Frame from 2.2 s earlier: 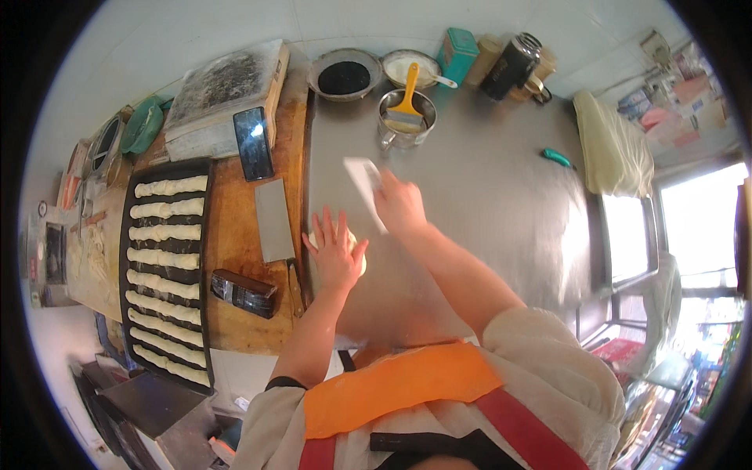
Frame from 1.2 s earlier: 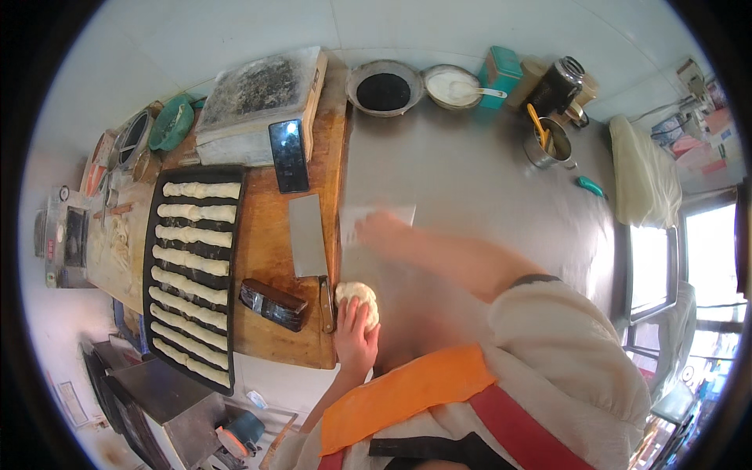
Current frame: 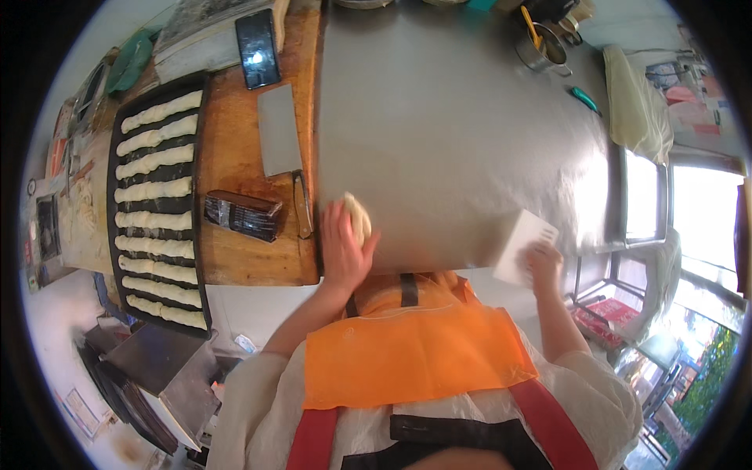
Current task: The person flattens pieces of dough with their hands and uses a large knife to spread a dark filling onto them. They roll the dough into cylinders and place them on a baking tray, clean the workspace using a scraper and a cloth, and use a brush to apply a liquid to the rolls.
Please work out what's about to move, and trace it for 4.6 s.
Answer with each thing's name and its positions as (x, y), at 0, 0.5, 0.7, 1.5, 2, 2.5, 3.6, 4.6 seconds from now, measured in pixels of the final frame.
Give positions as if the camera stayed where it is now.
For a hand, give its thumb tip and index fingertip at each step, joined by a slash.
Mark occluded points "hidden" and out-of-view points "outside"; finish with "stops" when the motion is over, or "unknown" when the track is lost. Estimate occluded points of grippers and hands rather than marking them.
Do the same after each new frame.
white plastic dough scraper: (524, 247) (416, 228) (461, 228) (446, 204) (351, 229) (382, 216) hidden hidden
lump of pale dough: (354, 220) (344, 257) (355, 188) (351, 218) (332, 228) (305, 286) outside outside
left hand: (375, 236)/(349, 206) (374, 277)/(351, 243) (382, 186)/(355, 154) (360, 219)/(342, 190) (361, 242)/(327, 218) (290, 278)/(280, 264) outside/(283, 467) outside
right hand: (525, 249)/(524, 246) (423, 234)/(419, 232) (469, 233)/(468, 227) (453, 209)/(452, 202) (352, 228)/(352, 226) (401, 223)/(397, 212) outside outside

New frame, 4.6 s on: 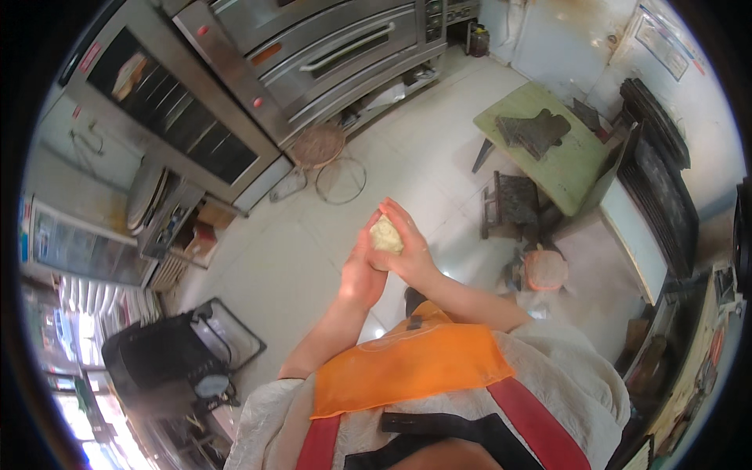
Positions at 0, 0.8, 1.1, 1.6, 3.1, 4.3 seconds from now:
lump of pale dough: (385, 236) (458, 54) (489, 28) (530, 68) (600, 81) hidden
stained white door: (562, 26) (562, 26) (562, 26) (562, 26) outside hidden
left hand: (361, 228)/(381, 214) (435, 16)/(443, 31) (487, 15)/(493, 26) outside (601, 48)/(603, 52) (647, 99)/(652, 106)
right hand: (383, 237)/(390, 203) (470, 44)/(459, 44) (513, 29)/(506, 33) (537, 64)/(532, 68) (605, 77)/(604, 82) (604, 76)/(602, 79)

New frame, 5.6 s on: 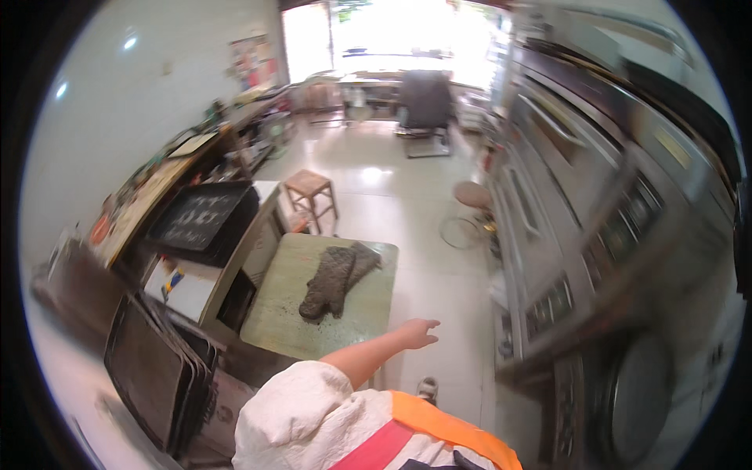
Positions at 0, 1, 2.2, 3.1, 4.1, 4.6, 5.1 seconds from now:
small green-handled knife: hidden hidden (242, 107) (242, 107) (237, 114) (234, 118) (195, 134)
left hand: (432, 343)/(433, 326) (372, 185)/(367, 184) (303, 145)/(298, 149) (250, 137)/(244, 141) (281, 131)/(283, 136) (274, 148)/(275, 155) (223, 161)/(218, 168)
right hand: (490, 449)/(493, 451) (470, 230)/(476, 231) (379, 138)/(384, 139) (267, 115)/(267, 111) (244, 114)/(244, 114) (234, 120)/(232, 122) (197, 139)/(193, 141)

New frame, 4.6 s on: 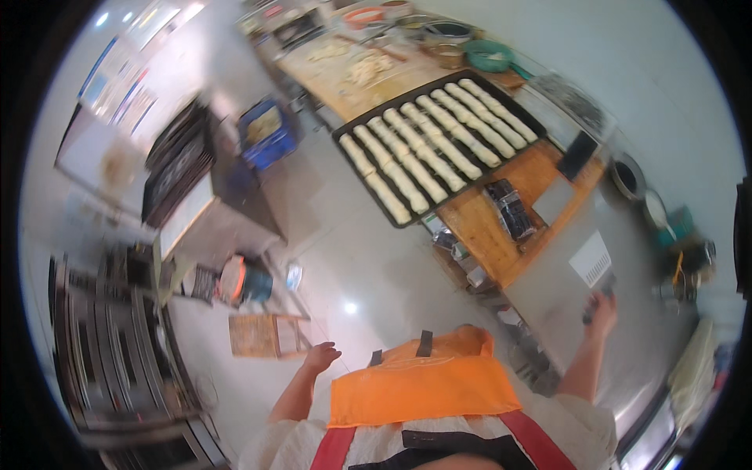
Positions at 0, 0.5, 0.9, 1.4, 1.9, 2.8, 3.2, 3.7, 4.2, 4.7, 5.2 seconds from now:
small green-handled knife: (599, 298) (473, 117) (471, 87) (497, 94) (514, 115) (504, 122) (459, 86) (438, 89) (468, 107) (494, 141) (470, 140)
left hand: (340, 350)/(334, 341) (319, 210)/(319, 198) (303, 174)/(306, 166) (413, 84)/(424, 73) (467, 92)/(477, 90) (369, 104)/(375, 95) stops
right hand: (602, 298)/(607, 292) (471, 134)/(485, 125) (474, 97)/(486, 91) (498, 109)/(513, 107) (513, 134)/(528, 130) (498, 147)/(517, 141) (458, 108)/(471, 102) (440, 116)/(455, 109) (465, 136)/(481, 129) (491, 168)/(510, 165) (468, 175)/(487, 169)

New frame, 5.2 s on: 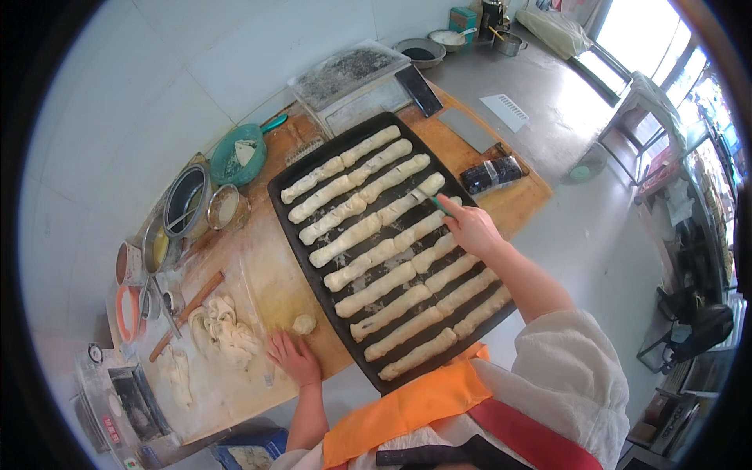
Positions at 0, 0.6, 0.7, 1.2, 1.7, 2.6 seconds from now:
small green-handled knife: (435, 201) (353, 245) (368, 241) (369, 279) (436, 245) (472, 242)
right hand: (450, 217)/(443, 194) (367, 263)/(355, 240) (383, 256)/(373, 233) (386, 296)/(372, 272) (450, 258)/(442, 234) (488, 259)/(482, 234)

